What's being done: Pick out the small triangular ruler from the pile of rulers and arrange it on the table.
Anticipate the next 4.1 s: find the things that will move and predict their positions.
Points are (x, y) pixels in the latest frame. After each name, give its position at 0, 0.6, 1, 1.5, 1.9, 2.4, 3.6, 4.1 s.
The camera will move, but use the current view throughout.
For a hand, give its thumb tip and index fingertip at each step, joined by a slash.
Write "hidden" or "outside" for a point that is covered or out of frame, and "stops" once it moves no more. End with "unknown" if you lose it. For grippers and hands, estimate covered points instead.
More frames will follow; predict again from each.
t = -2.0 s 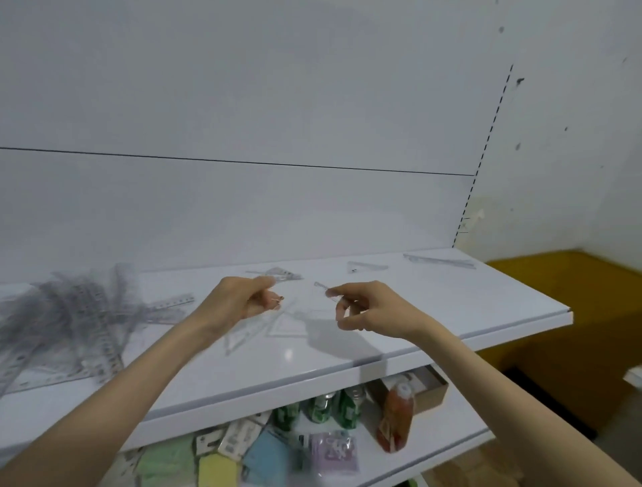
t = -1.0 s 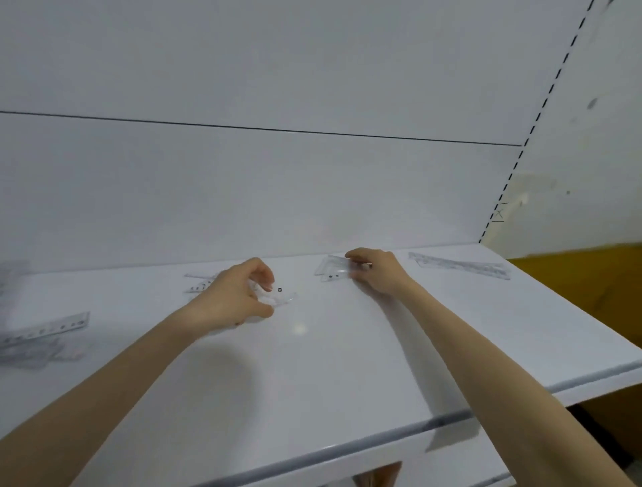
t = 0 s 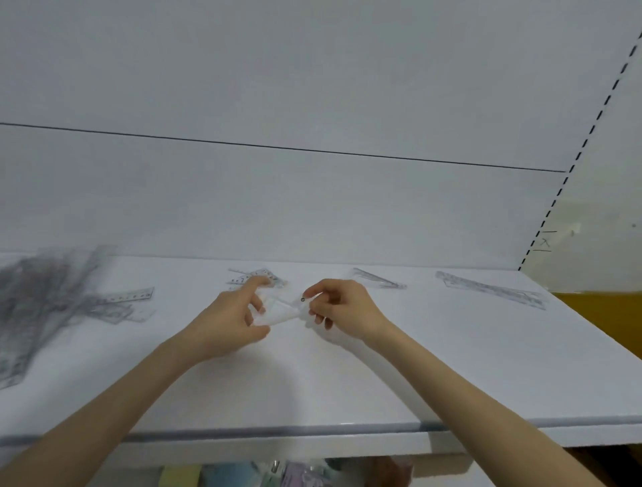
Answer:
small clear triangular ruler: (281, 310) (255, 278) stops
clear triangular ruler: hidden hidden hidden hidden hidden hidden outside (2, 360)
clear straight ruler: hidden hidden hidden (90, 326) (90, 326) (90, 326) (45, 331) (109, 338)
left hand: (268, 327)/(275, 287) (151, 335)/(156, 320) (132, 343)/(134, 328) outside outside outside outside outside/(17, 314)
right hand: (319, 306)/(308, 301) (274, 275)/(272, 272) (271, 310)/(271, 292) (137, 348)/(136, 344) outside (11, 318)/(54, 305) (17, 327)/(9, 347) (36, 361)/(44, 367)

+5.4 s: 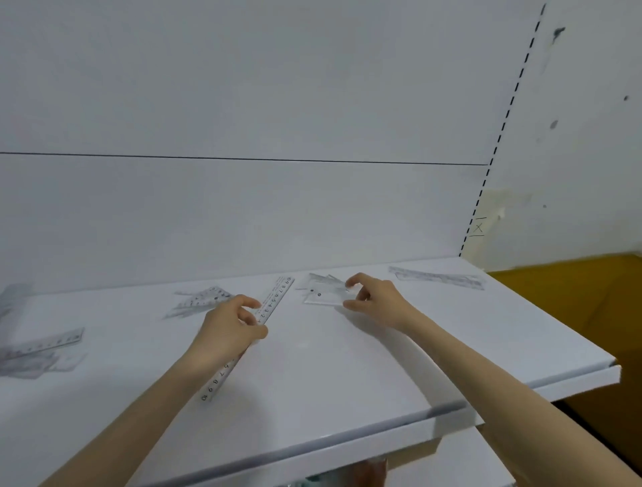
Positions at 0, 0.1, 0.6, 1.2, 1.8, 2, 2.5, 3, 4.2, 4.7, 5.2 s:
clear straight ruler: (248, 339) (244, 339) (248, 336) (376, 325) (415, 277) (411, 278) (427, 274) stops
left hand: (263, 330)/(264, 307) (261, 327)/(262, 306) (276, 319)/(272, 299) (419, 313)/(403, 294) (320, 331)/(323, 325) (306, 328)/(310, 322) (241, 351)/(238, 335) outside outside outside outside
right hand: (346, 302)/(348, 287) (340, 290)/(340, 278) (334, 288)/(335, 283) (410, 307)/(407, 310) (442, 280)/(429, 269) (435, 284)/(427, 273) (424, 288)/(409, 283) (154, 396)/(156, 358) outside outside outside

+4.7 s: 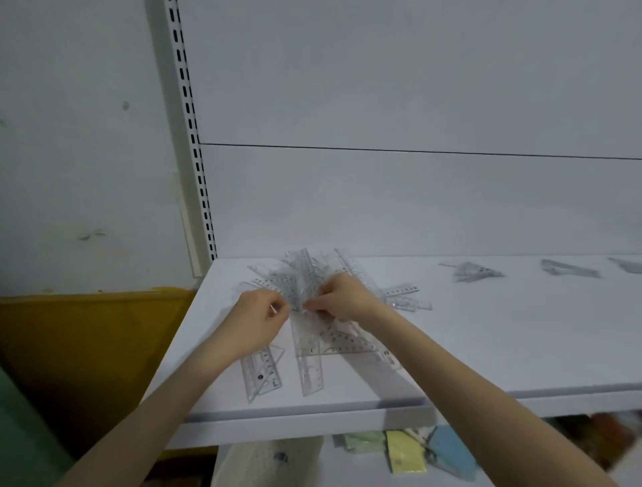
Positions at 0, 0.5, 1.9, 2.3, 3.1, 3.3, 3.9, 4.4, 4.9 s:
clear straight ruler: (326, 301) (343, 300) outside outside outside outside outside hidden hidden
clear stencil ruler: (307, 336) (319, 348) outside outside outside outside outside (625, 272) outside
left hand: (287, 303)/(287, 311) (306, 288)/(308, 287) outside/(634, 290) outside outside outside outside (638, 310)/(622, 312) outside/(591, 300)
right hand: (304, 306)/(322, 314) (323, 301)/(330, 308) outside outside outside outside outside outside outside

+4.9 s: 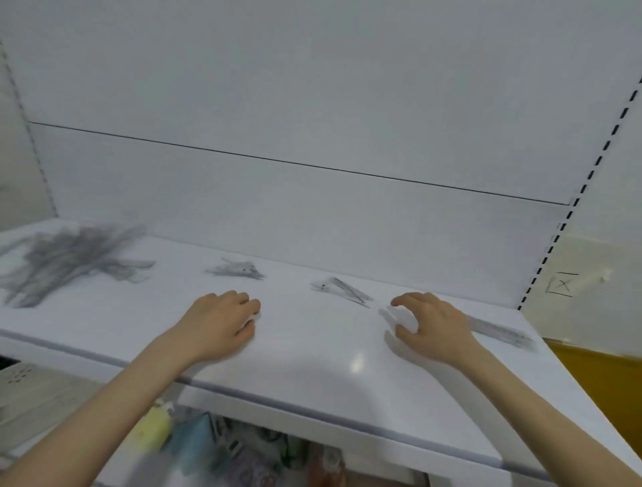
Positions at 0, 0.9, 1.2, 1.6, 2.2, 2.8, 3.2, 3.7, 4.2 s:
clear straight ruler: hidden (59, 272) (59, 272) (59, 272) (82, 260) (55, 246) (86, 260) (217, 317) (330, 336)
clear triangular ruler: hidden hidden hidden hidden (92, 274) (73, 250) (106, 261) (230, 300) (310, 321)
left hand: (258, 314)/(258, 306) outside outside (6, 272)/(34, 257) (15, 261)/(15, 263) outside (11, 239)/(16, 225) (158, 289)/(167, 276) (266, 312)/(277, 298)
right hand: (394, 321)/(390, 297) (26, 290)/(37, 284) (31, 265)/(67, 263) (44, 266)/(76, 258) (74, 268)/(91, 262) (51, 260)/(56, 263) (74, 294)/(83, 279) (208, 367)/(228, 343) (339, 373)/(355, 347)

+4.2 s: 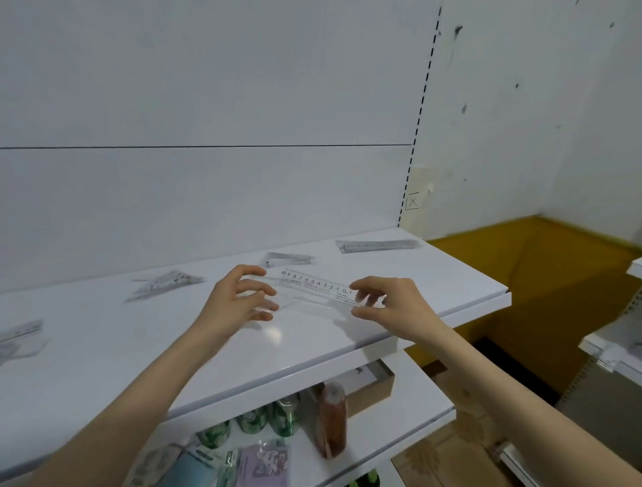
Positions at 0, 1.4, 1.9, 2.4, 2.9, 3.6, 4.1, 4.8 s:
clear straight ruler: (326, 288) (375, 246) stops
clear triangular ruler: (276, 296) (342, 267) (299, 269) (280, 258) stops
left hand: (260, 296)/(266, 279) (342, 274)/(335, 258) (287, 285)/(297, 265) (244, 298)/(254, 295) (161, 337)/(153, 333) outside outside outside
right hand: (351, 309)/(349, 286) (375, 267)/(364, 248) (326, 268)/(320, 255) (292, 259)/(291, 259) (239, 287)/(222, 271) outside outside outside

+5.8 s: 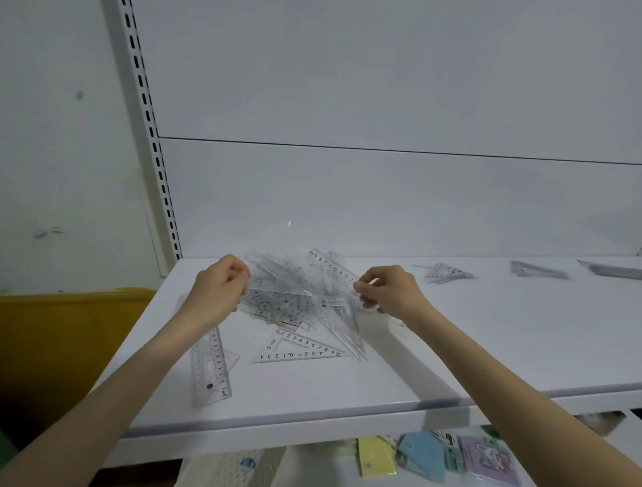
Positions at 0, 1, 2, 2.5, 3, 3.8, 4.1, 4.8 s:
clear straight ruler: (346, 278) (592, 315) (624, 274) (613, 275) (631, 277) (631, 277) (631, 277) hidden
clear triangular ruler: (281, 276) (518, 316) (590, 280) (587, 281) (562, 286) (538, 270) stops
left hand: (240, 274)/(250, 277) (527, 302)/(538, 307) (603, 269)/(609, 275) (605, 271)/(613, 277) (588, 282)/(595, 289) (559, 308)/(571, 312) (531, 328)/(540, 330) (319, 373)/(332, 373)
right hand: (356, 285)/(358, 293) outside outside outside (617, 292)/(596, 274) (563, 277)/(545, 255) (552, 299)/(531, 283) (386, 303)/(380, 311)

